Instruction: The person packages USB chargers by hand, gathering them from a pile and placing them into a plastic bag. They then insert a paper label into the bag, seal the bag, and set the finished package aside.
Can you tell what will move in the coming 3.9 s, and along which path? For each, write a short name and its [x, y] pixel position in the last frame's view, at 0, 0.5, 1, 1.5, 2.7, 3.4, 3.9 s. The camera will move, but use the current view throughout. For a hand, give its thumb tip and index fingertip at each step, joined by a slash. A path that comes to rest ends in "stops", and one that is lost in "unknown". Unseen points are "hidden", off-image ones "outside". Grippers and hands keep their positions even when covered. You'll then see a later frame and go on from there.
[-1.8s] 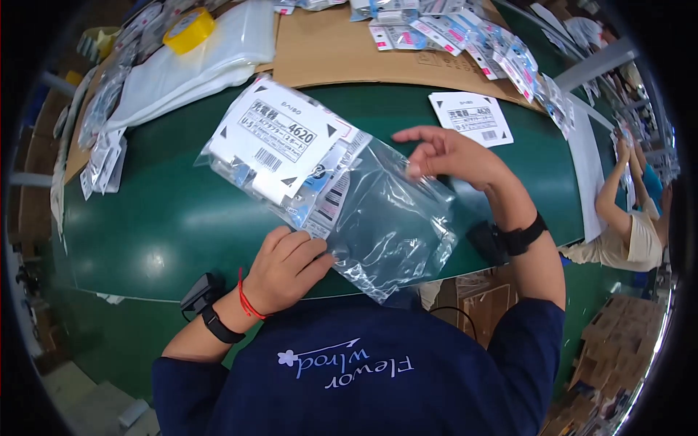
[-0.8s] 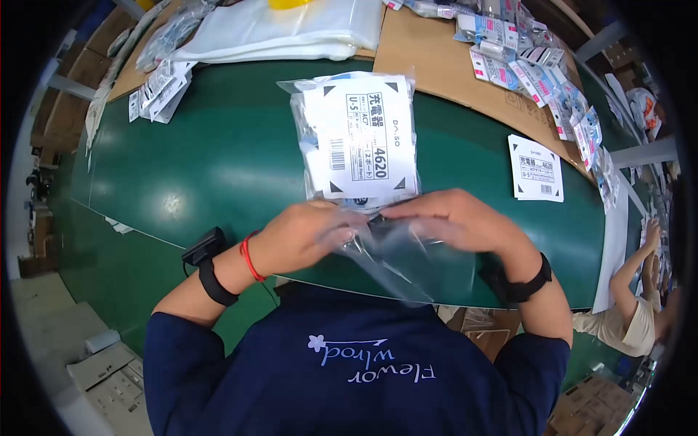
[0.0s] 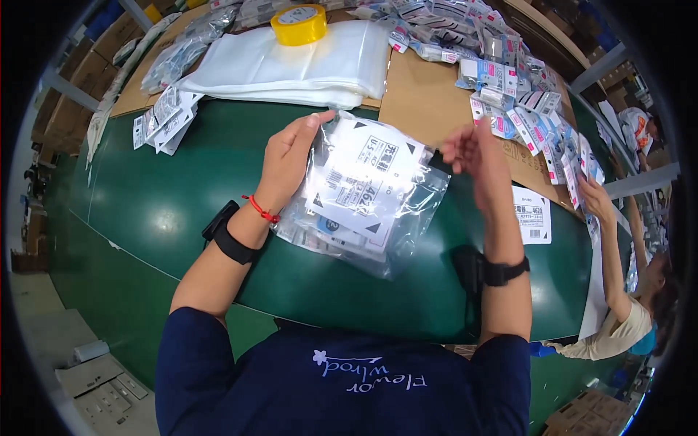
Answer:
clear bag of chargers with white label: [360, 194] [372, 176] [374, 177] [374, 181] [374, 190] [243, 28] outside
left hand: [314, 118]/[332, 117] [326, 100]/[347, 101] [330, 102]/[343, 101] [332, 124]/[320, 104] [346, 132]/[360, 143] [213, 30]/[224, 27] [255, 6]/[255, 10]
right hand: [463, 128]/[451, 136] [456, 149]/[444, 161] [444, 133]/[437, 153] [430, 145]/[438, 160] [404, 192]/[392, 155] [443, 173]/[440, 153] [438, 188]/[434, 165]

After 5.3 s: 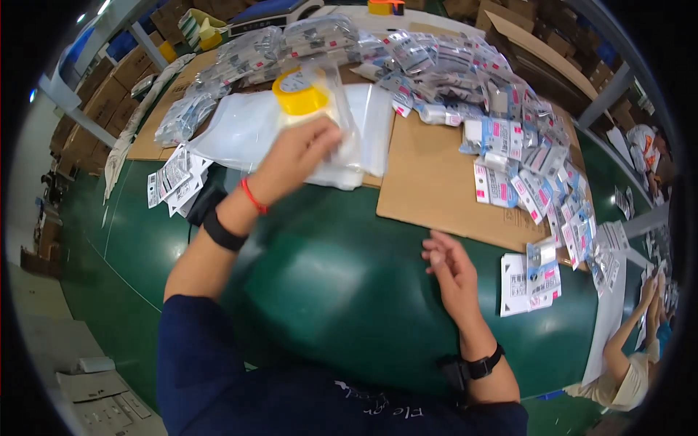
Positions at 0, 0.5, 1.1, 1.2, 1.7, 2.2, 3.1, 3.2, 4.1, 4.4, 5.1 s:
clear plastic zip bag: [325, 120] [330, 260] [344, 258] [356, 270] [348, 263] [349, 266] [345, 262] stops
bunch of packaged USB chargers: [542, 272] [542, 272] [542, 272] [542, 272] [542, 272] [542, 272] [474, 263] [475, 265] [388, 240] [408, 269] [426, 275]
left hand: [338, 134]/[333, 146] [357, 290]/[358, 255] [347, 272]/[352, 233] [348, 273]/[352, 233] [399, 327]/[424, 297] [402, 335]/[426, 306] [413, 333]/[428, 305] [414, 332]/[427, 303] [371, 243]/[389, 231] [397, 272]/[419, 257] [402, 311]/[414, 274]
right hand: [436, 255]/[433, 233] [489, 240]/[506, 209] [451, 283]/[456, 270] [460, 279]/[467, 272] [602, 215]/[621, 209] [555, 193]/[573, 189] [461, 285]/[489, 255] [460, 289]/[489, 258] [510, 273]/[494, 245] [465, 274]/[461, 229] [441, 292]/[443, 253]

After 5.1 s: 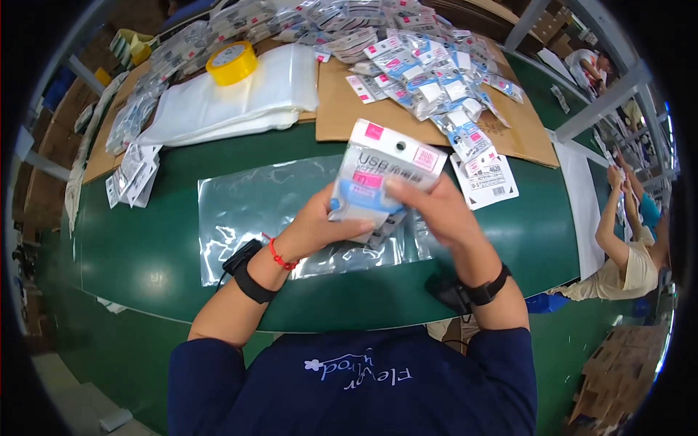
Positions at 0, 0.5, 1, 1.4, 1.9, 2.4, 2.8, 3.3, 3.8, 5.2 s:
clear plastic zip bag: [305, 218] [305, 218] [305, 218] [305, 218] [305, 218] [305, 218] [307, 206] [318, 213] [319, 207] [326, 231]
bunch of packaged USB chargers: [380, 183] [342, 208] [341, 202] [329, 204] [330, 204] [425, 194] [470, 202] [424, 251] [382, 231] [252, 204]
left hand: [365, 221]/[367, 185] [322, 177]/[337, 162] [331, 177]/[329, 154] [326, 169]/[334, 145] [330, 172]/[333, 145] [369, 188]/[357, 146] [380, 214]/[375, 212] [392, 246]/[394, 236] [411, 296]/[420, 289] [345, 223]/[346, 179]
right hand: [396, 185]/[387, 153] [361, 239]/[327, 227] [437, 131]/[463, 115] [461, 148]/[462, 106] [365, 250]/[346, 220] [442, 193]/[438, 166] [477, 185]/[470, 169] [408, 240]/[399, 227] [383, 223]/[370, 209] [333, 225]/[322, 206]

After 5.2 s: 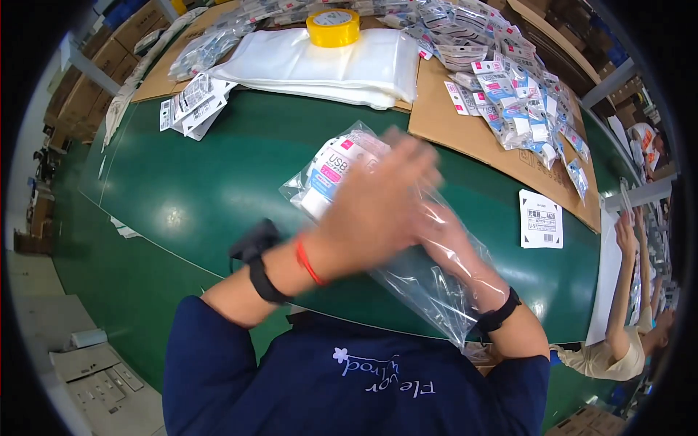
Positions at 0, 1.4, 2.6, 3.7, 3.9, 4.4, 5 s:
clear plastic zip bag: [387, 223] [416, 235] [450, 239] stops
bunch of packaged USB chargers: [333, 174] [348, 182] stops
bunch of packaged USB chargers: hidden [581, 187] [463, 187] [462, 235] [468, 235] [481, 249] [502, 287]
left hand: [417, 222]/[433, 180] [421, 269]/[442, 229] [464, 195]/[479, 192] [469, 244]/[464, 214] [471, 248]/[466, 224] [496, 253]/[490, 231] [473, 271]/[472, 262]
right hand: [401, 220]/[390, 197] [576, 227]/[583, 219] [536, 196]/[526, 175] [488, 242]/[491, 206] [492, 247]/[498, 216] [515, 254]/[518, 230] [531, 272]/[528, 255]

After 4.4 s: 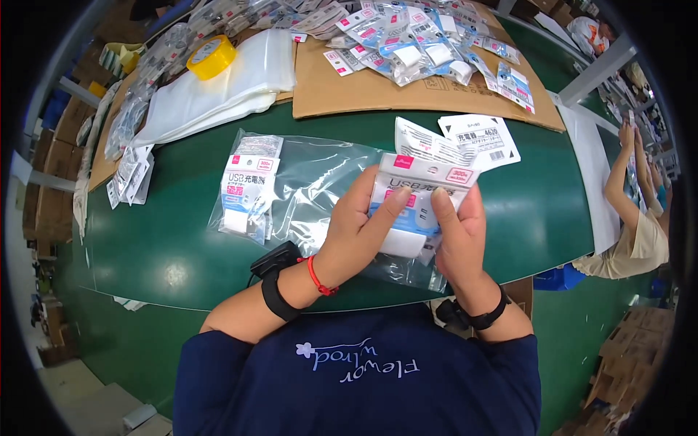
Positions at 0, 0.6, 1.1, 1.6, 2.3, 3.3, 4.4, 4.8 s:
clear plastic zip bag: [322, 202] [338, 203] [320, 205] [323, 202] [313, 200] [336, 207] [345, 206] [335, 205]
bunch of packaged USB chargers: [420, 196] [475, 226] [405, 228] [309, 188] [281, 172] [268, 186] [274, 177] [248, 162]
left hand: [411, 195]/[405, 174] [414, 222]/[408, 213] [422, 256]/[429, 245] [443, 308]/[445, 298] [438, 317]/[435, 309] [226, 153]/[254, 149] [305, 187]/[279, 136] [286, 201]/[280, 149]
right hand: [439, 188]/[439, 160] [486, 201]/[479, 183] [403, 229]/[386, 215] [324, 162]/[324, 152] [317, 167]/[311, 164] [298, 182]/[296, 182] [325, 179]/[316, 167] [395, 223]/[378, 201]

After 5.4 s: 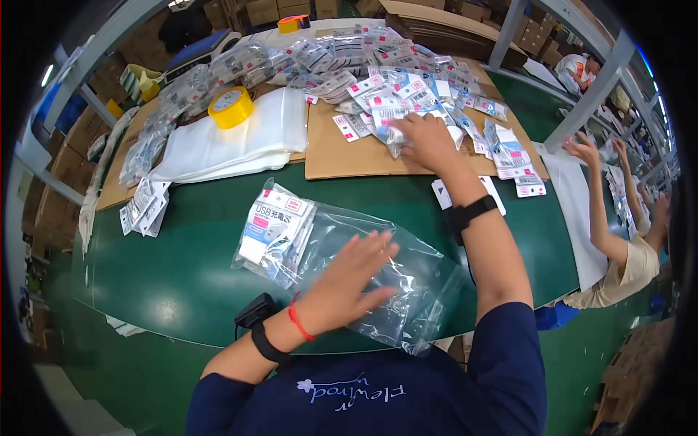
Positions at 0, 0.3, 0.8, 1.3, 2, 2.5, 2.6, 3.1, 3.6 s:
bunch of packaged USB chargers: [393, 122] [321, 199] [325, 210] [342, 209] [312, 244] [301, 230] [294, 230] [332, 243] [393, 312]
left hand: [393, 295]/[396, 247] [303, 201]/[320, 187] [303, 206]/[323, 196] [357, 224]/[357, 202] [290, 237]/[291, 190] [265, 195]/[289, 164] [253, 190]/[281, 164] [330, 217]/[325, 174] [319, 237]/[304, 194]
right hand: [407, 142]/[392, 119] [344, 223]/[324, 194] [398, 162]/[389, 138] [376, 243]/[358, 198] [361, 267]/[315, 253] [393, 171]/[383, 142] [388, 171]/[380, 131] [373, 296]/[364, 249] [418, 302]/[404, 279]

